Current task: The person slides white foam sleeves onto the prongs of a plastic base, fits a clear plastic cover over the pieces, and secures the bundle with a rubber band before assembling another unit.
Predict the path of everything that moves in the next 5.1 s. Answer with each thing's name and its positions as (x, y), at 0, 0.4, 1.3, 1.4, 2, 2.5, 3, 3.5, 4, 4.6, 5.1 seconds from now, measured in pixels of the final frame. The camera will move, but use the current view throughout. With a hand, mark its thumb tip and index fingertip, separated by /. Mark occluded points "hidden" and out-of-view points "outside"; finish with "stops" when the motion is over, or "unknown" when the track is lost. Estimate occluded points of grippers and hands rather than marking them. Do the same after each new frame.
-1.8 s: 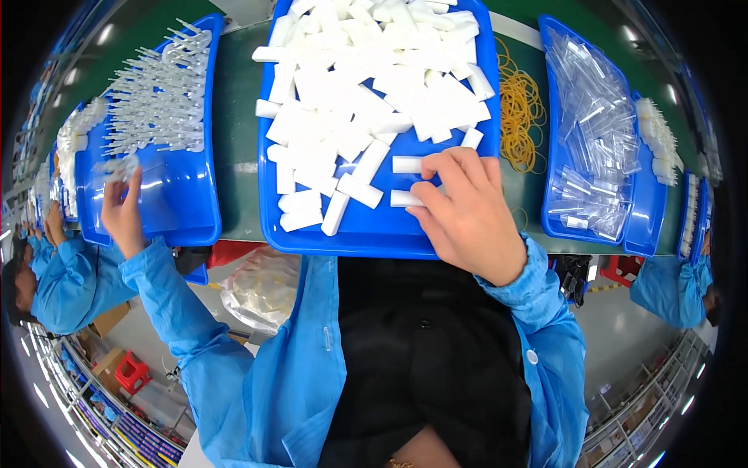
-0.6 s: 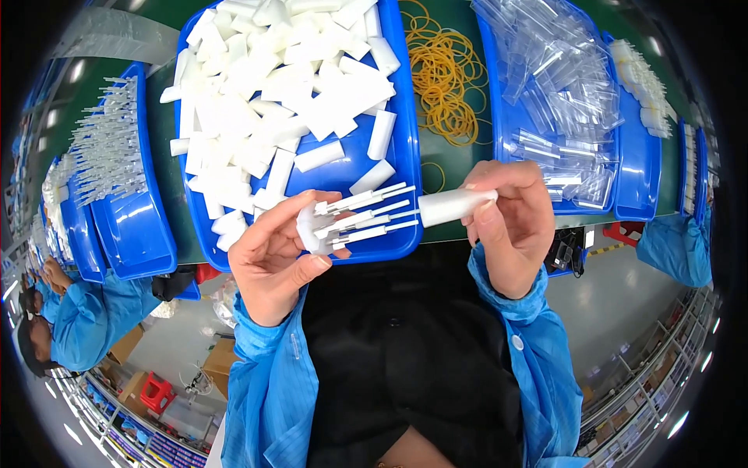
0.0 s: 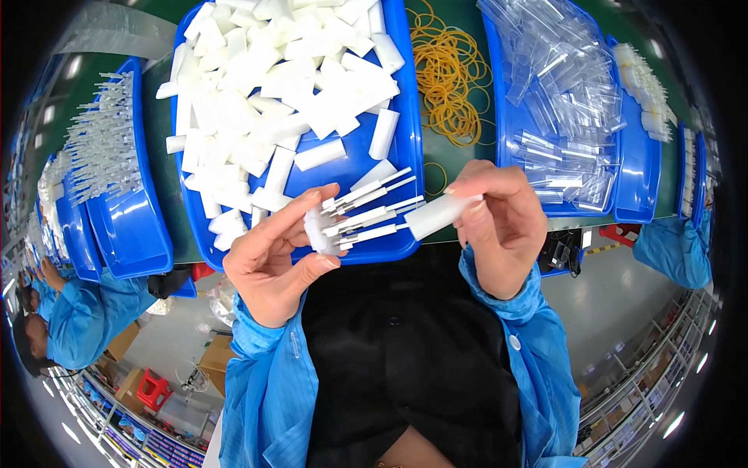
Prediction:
white pronged plastic base: (335, 226) (332, 231) (284, 223) (289, 218) (313, 220) (319, 223) (316, 227) (316, 225) (306, 223) (292, 218) (298, 214)
white foam sleeve: (439, 214) (367, 245) (309, 243) (312, 241) (351, 231) (355, 232) (352, 235) (354, 239) (351, 236) (323, 195) (332, 192)
white foam sleeve: (383, 133) (383, 133) (394, 173) (396, 183) (438, 187) (437, 199) (401, 204) (346, 229) (346, 224) (323, 223) (335, 222)
white foam sleeve: (374, 177) (374, 177) (374, 177) (374, 177) (374, 177) (374, 177) hidden hidden hidden (387, 205) (382, 204)
left hand: (341, 263)/(310, 193) (349, 274)/(319, 200) (260, 248)/(264, 197) (265, 240)/(267, 197) (316, 259)/(297, 190) (329, 261)/(302, 194) (332, 270)/(301, 200) (340, 261)/(308, 198) (330, 263)/(296, 189) (270, 236)/(274, 201) (293, 242)/(277, 178)
right hand: (464, 212)/(459, 188) (397, 252)/(396, 231) (387, 167)/(400, 148) (386, 183)/(397, 169) (462, 184)/(440, 172) (467, 193)/(449, 172) (434, 196)/(411, 177) (381, 224)/(366, 219) (401, 228)/(418, 196) (393, 222)/(395, 198) (393, 213)/(401, 192)

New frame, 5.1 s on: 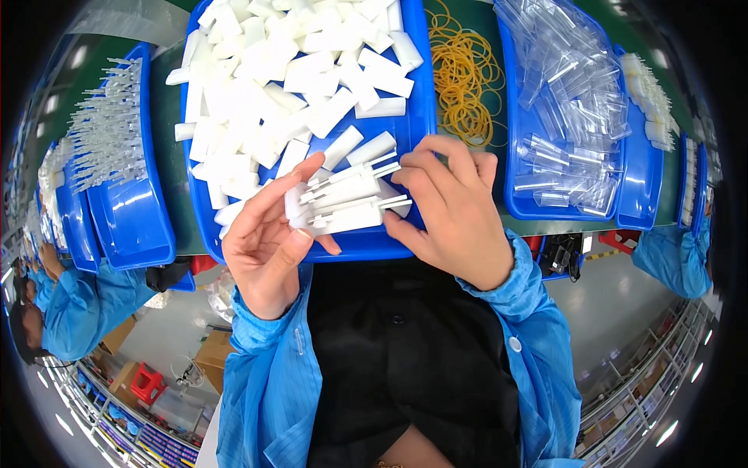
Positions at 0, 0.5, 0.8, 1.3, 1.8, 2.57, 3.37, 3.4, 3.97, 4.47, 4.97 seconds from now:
white pronged plastic base: (312, 207) (309, 211) (317, 209) (329, 219) (338, 224) (300, 202) (336, 221) (336, 221) (333, 224) (344, 231) (261, 223)
white foam sleeve: (347, 186) (345, 190) (350, 189) (356, 192) (373, 199) (337, 173) hidden hidden hidden hidden hidden
white foam sleeve: (349, 215) (350, 221) (358, 218) (362, 225) hidden hidden hidden hidden hidden hidden hidden
white foam sleeve: (395, 200) (438, 181) (455, 190) (425, 198) (377, 238) (345, 211) (377, 223) (377, 223) hidden hidden hidden
white foam sleeve: (372, 150) (372, 150) (372, 150) (372, 150) (372, 150) (386, 156) (449, 188) (447, 191) (410, 208) (378, 236) hidden
left hand: (306, 235)/(291, 170) (305, 237)/(292, 177) (317, 239)/(297, 174) (338, 252)/(312, 188) (351, 263)/(331, 195) (290, 226)/(283, 170) (347, 254)/(319, 198) (348, 256)/(321, 200) (353, 266)/(325, 212) (362, 268)/(339, 215) (252, 250)/(221, 199)
right hand: (404, 210)/(414, 189) (432, 200)/(447, 177) (471, 192)/(464, 171) (448, 197)/(434, 169) (401, 239)/(415, 219) (406, 172)/(400, 150) (484, 181)/(455, 164) (483, 181)/(452, 166) (433, 206)/(440, 181) (405, 235)/(413, 212) (471, 287)/(470, 266)

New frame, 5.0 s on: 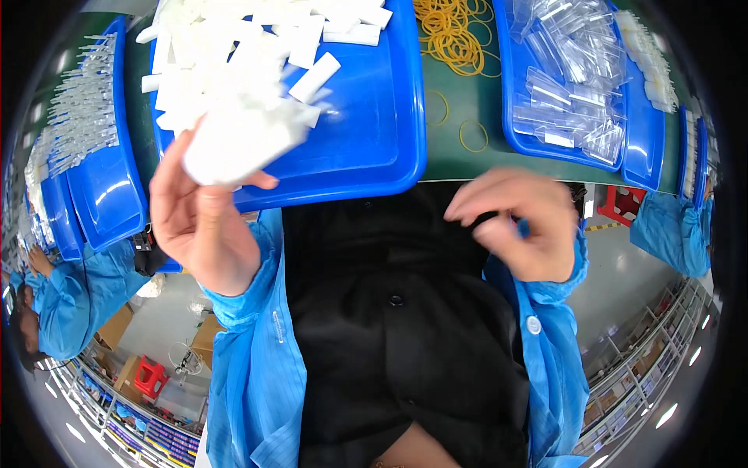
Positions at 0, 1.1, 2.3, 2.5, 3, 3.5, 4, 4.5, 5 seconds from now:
white pronged plastic base: (222, 152) (251, 147) (255, 142) (281, 149) (249, 178) (242, 155) (259, 148) (195, 154) (197, 149)
white foam sleeve: (314, 77) (314, 77) (314, 77) (314, 77) (314, 77) (314, 77) (314, 77) (314, 77) (332, 83)
left hand: (209, 183)/(179, 130) (233, 177)/(213, 112) (238, 167)/(219, 105) (275, 182)/(256, 110) (247, 215)/(215, 148) (238, 186)/(209, 125) (254, 181)/(226, 119) (187, 185)/(163, 124) (184, 176)/(182, 117)

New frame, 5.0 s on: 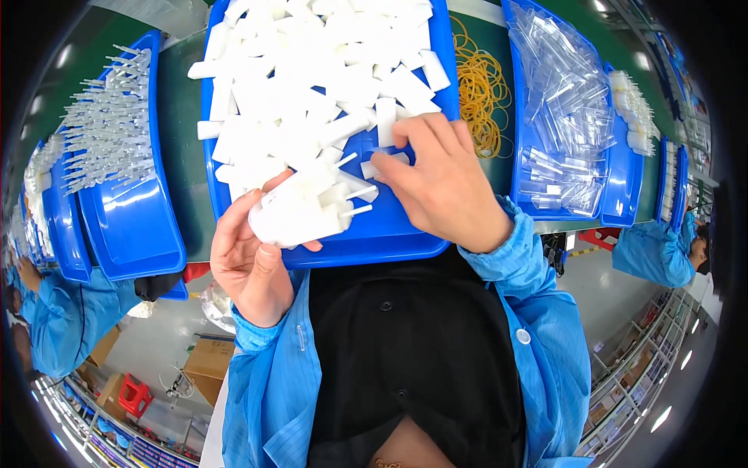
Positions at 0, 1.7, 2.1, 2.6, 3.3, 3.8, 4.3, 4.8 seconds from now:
white pronged plastic base: (276, 219) (384, 227) (382, 224) (381, 224) (393, 208) (403, 219) (397, 228) (390, 222)
white foam sleeve: (385, 165) (471, 202) (461, 199) (427, 230) hidden hidden hidden hidden
clear plastic cover: hidden hidden hidden hidden (545, 165) (556, 192) (492, 220) (478, 219)
left hand: (271, 245)/(250, 180) (391, 253)/(379, 206) (392, 252)/(378, 201) (392, 255)/(379, 205) (382, 229)/(374, 170) (397, 240)/(396, 197) (394, 251)/(390, 211) (394, 246)/(391, 210)
right hand: (405, 179)/(394, 161) (495, 196)/(487, 178) (473, 197)/(464, 181) (445, 230)/(457, 219) (540, 173)/(550, 159) (566, 201)/(572, 183) (502, 227)/(508, 203) (488, 232)/(496, 208)

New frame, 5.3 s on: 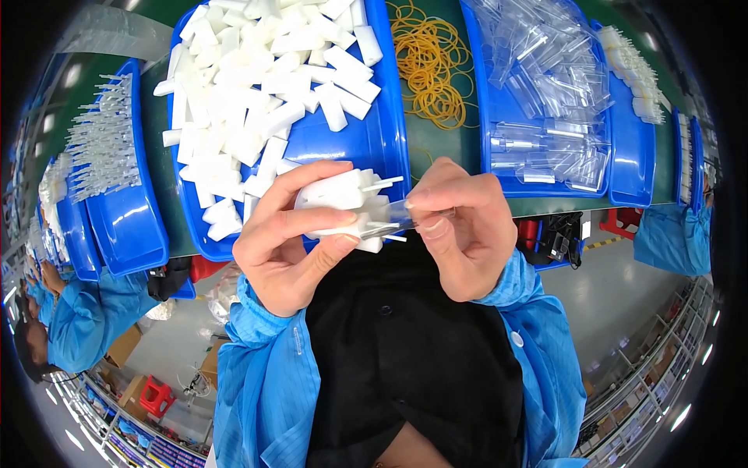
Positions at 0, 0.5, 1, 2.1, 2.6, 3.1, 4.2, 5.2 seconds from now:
white pronged plastic base: (316, 208) (315, 212) (324, 211) (333, 210) (308, 205) (307, 199) (330, 202) (315, 204)
clear plastic cover: (400, 218) (409, 199) (411, 195) (382, 220) (349, 198) (347, 197) hidden hidden
clear plastic cover: hidden hidden hidden hidden hidden (519, 138) (437, 196) (412, 211)
left hand: (358, 243)/(348, 213) (341, 240)/(328, 197) (333, 250)/(320, 176) (341, 244)/(328, 169) (273, 205)/(300, 151) (272, 192)/(310, 151) (339, 240)/(330, 195) (366, 235)/(356, 219)
right hand: (415, 227)/(422, 199) (424, 207)/(429, 182) (433, 204)/(429, 173) (410, 220)/(422, 194) (523, 136)/(532, 122) (510, 144)/(521, 129) (459, 197)/(446, 175) (437, 216)/(425, 197)

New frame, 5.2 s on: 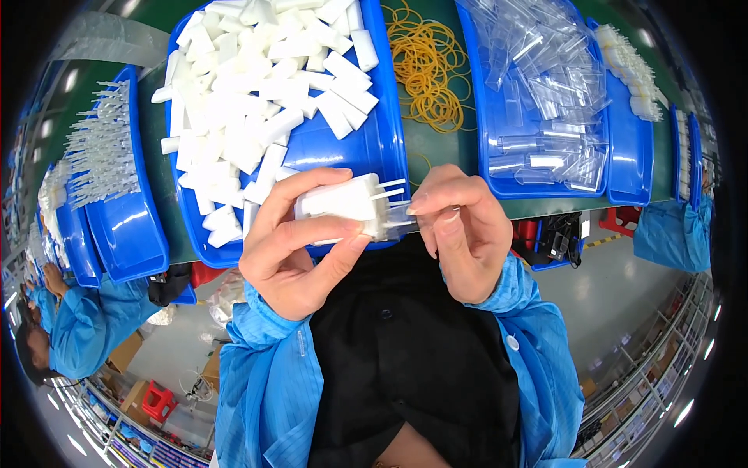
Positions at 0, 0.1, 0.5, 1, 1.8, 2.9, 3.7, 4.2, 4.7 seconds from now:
white pronged plastic base: (313, 212) (311, 213) (330, 216) (332, 223) (336, 230) (323, 210) (341, 210) (331, 207) (329, 213)
clear plastic cover: (410, 218) (405, 218) (420, 213) (422, 212) (389, 238) (365, 230) hidden hidden hidden
clear plastic cover: hidden hidden hidden hidden hidden (519, 184) (469, 194) (441, 204) (424, 218)
left hand: (365, 241)/(354, 226) (363, 239)/(353, 224) (341, 248)/(326, 187) (342, 264)/(328, 184) (346, 273)/(337, 186) (300, 220)/(317, 160) (346, 249)/(342, 200) (347, 246)/(330, 202) (370, 247)/(363, 220)
right hand: (435, 221)/(423, 203) (433, 222)/(422, 204) (439, 207)/(430, 188) (455, 221)/(445, 186) (409, 261)/(419, 224) (502, 198)/(513, 172) (484, 197)/(494, 170) (457, 209)/(461, 187) (440, 228)/(458, 199)

